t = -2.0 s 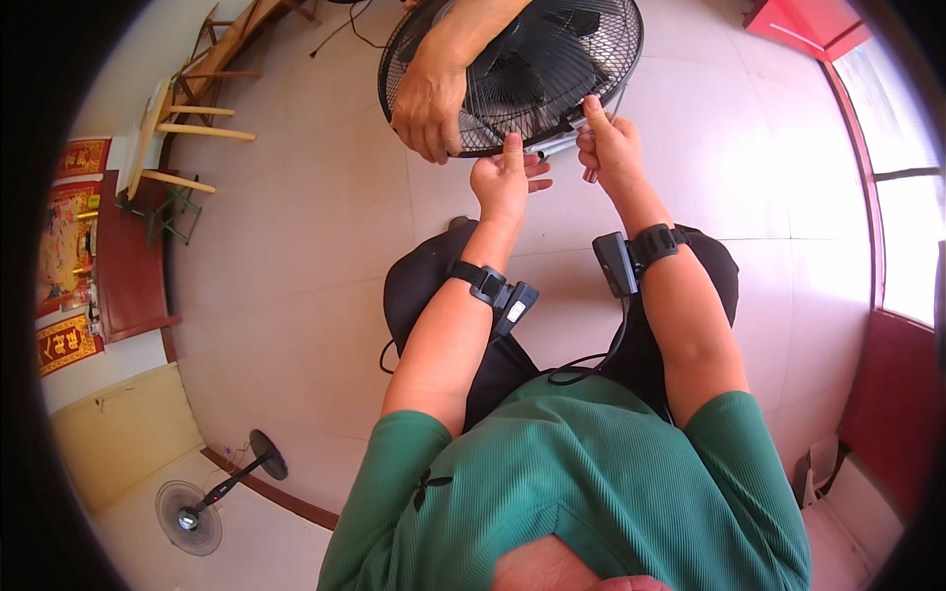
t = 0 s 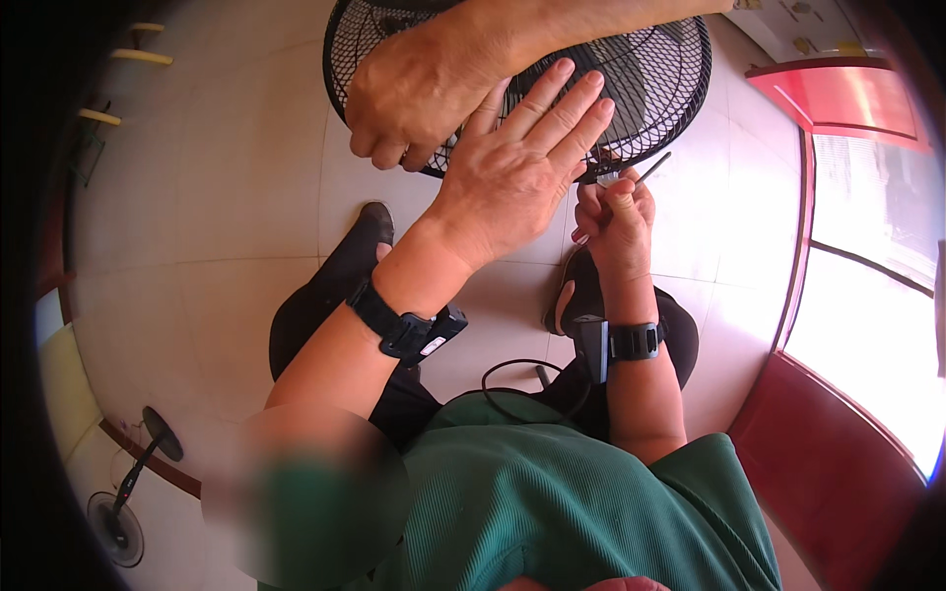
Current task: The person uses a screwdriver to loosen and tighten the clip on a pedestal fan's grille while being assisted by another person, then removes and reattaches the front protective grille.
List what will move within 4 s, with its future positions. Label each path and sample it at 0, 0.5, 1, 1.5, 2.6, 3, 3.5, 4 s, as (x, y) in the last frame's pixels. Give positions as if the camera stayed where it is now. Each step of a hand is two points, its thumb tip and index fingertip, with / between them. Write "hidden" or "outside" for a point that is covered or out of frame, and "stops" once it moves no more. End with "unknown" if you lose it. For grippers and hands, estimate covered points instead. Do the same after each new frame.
black fan with wire grille: (517, 59) (517, 60) (519, 62) (524, 67) (539, 59) (542, 64) (537, 58) (523, 63)
left hand: (575, 166)/(607, 106) (581, 187)/(601, 104) (594, 185)/(586, 112) (599, 181)/(581, 112) (563, 174)/(597, 101) (558, 174)/(597, 101) (565, 173)/(601, 97) (567, 178)/(599, 102)
right hand: (627, 176)/(602, 169) (620, 177)/(600, 172) (611, 184)/(593, 167) (604, 187)/(590, 171) (610, 182)/(589, 188) (615, 173)/(590, 173) (617, 175)/(594, 180) (616, 191)/(592, 164)

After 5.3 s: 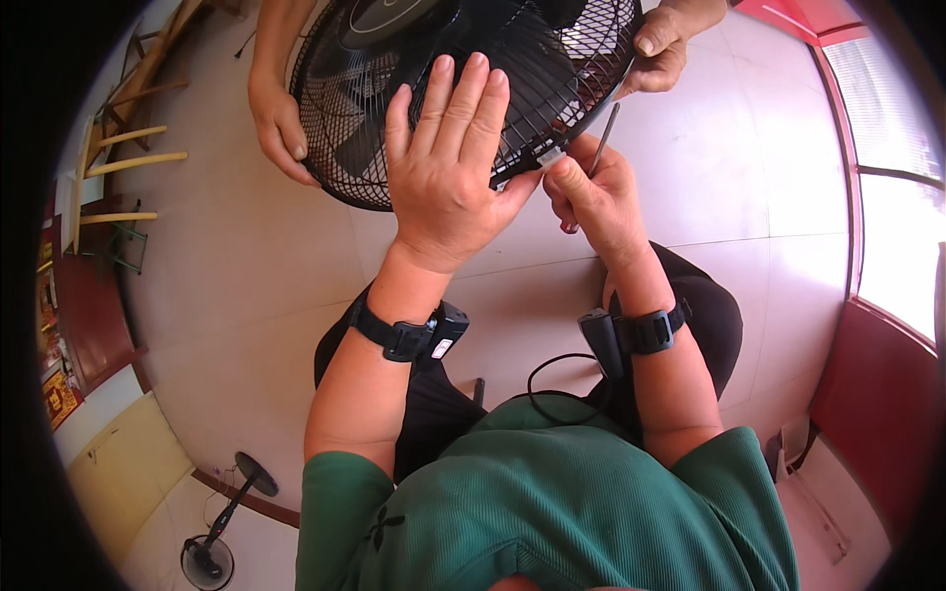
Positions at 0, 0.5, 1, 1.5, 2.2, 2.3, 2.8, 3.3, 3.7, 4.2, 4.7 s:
red-handled screwdriver: (593, 167) (600, 156) (584, 137) (573, 139) (565, 135) (567, 134) (566, 138) (578, 145) (583, 144) (588, 138) (586, 136)
black fan with wire grille: (461, 77) (461, 64) (450, 55) (448, 57) (463, 47) (464, 47) (452, 46) (450, 50) (454, 54) (444, 53) (439, 63)
left hand: (527, 161)/(506, 75) (535, 142)/(516, 49) (524, 145)/(507, 42) (516, 144)/(508, 37) (527, 143)/(509, 51) (526, 142)/(507, 51) (510, 153)/(497, 61) (512, 158)/(509, 64) unknown
right hand: (558, 154)/(548, 161) (591, 113)/(566, 155) (578, 94)/(554, 134) (565, 97)/(543, 139) (579, 95)/(536, 125) (578, 95)/(536, 124) (568, 102)/(535, 132) (575, 128)/(547, 121) (573, 124)/(551, 130) (579, 120)/(554, 116) (576, 115)/(561, 135)

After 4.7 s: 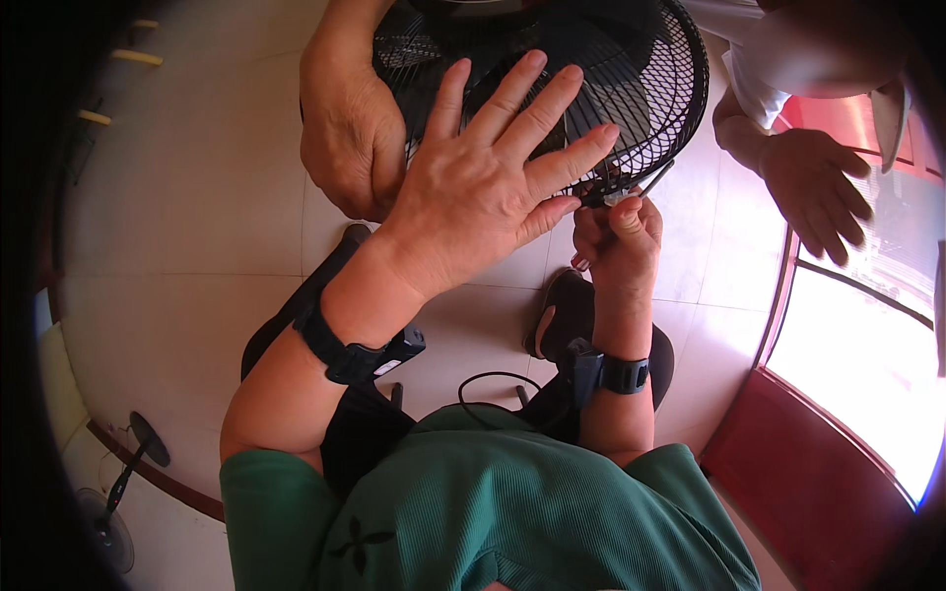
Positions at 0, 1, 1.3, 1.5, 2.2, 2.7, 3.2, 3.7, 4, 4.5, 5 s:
red-handled screwdriver: (628, 211) (635, 196) (643, 193) (637, 189) (658, 190) (656, 185) (654, 182) (662, 191) (656, 188) (656, 188) (650, 180)
black fan with wire grille: (529, 83) (535, 73) (532, 78) (524, 76) (532, 72) (544, 68) (527, 66) (548, 65) (549, 65) (549, 65) (541, 62)
left hand: (557, 199)/(610, 137) (572, 184)/(619, 127) unknown
right hand: (637, 196)/(597, 196) (645, 192)/(596, 171) (653, 194)/(605, 170) (651, 185)/(607, 169) (657, 181)/(618, 173) (677, 190)/(614, 167) (662, 167)/(610, 162) (671, 182)/(611, 157) (661, 165)/(619, 176) (666, 174)/(619, 166) (664, 160)/(622, 164)

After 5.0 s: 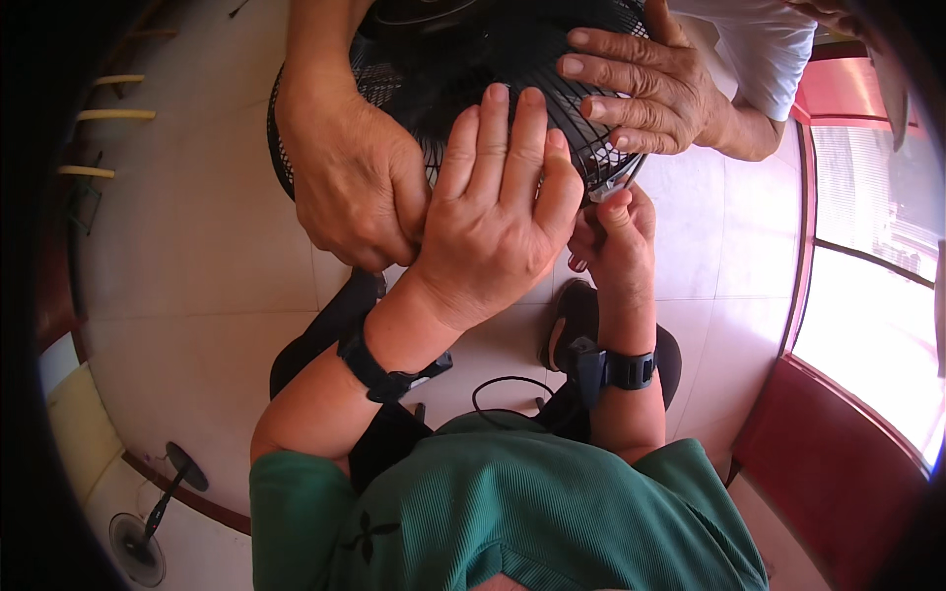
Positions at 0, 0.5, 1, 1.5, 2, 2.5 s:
red-handled screwdriver: (615, 205) (629, 213) (630, 202) (629, 204) (586, 282) (622, 244)
black fan with wire grille: (473, 100) (476, 98) (473, 98) (473, 104) (463, 99) (460, 87)
left hand: (559, 204)/(557, 132) (566, 199)/(561, 129) (563, 187)/(559, 147) (561, 198)/(557, 135) (561, 189)/(553, 120) (557, 183)/(556, 108)
right hand: (623, 185)/(587, 189) (630, 184)/(597, 190) (628, 181)/(606, 196) (618, 179)/(599, 195) (551, 258)/(545, 244) (591, 206)/(591, 215)

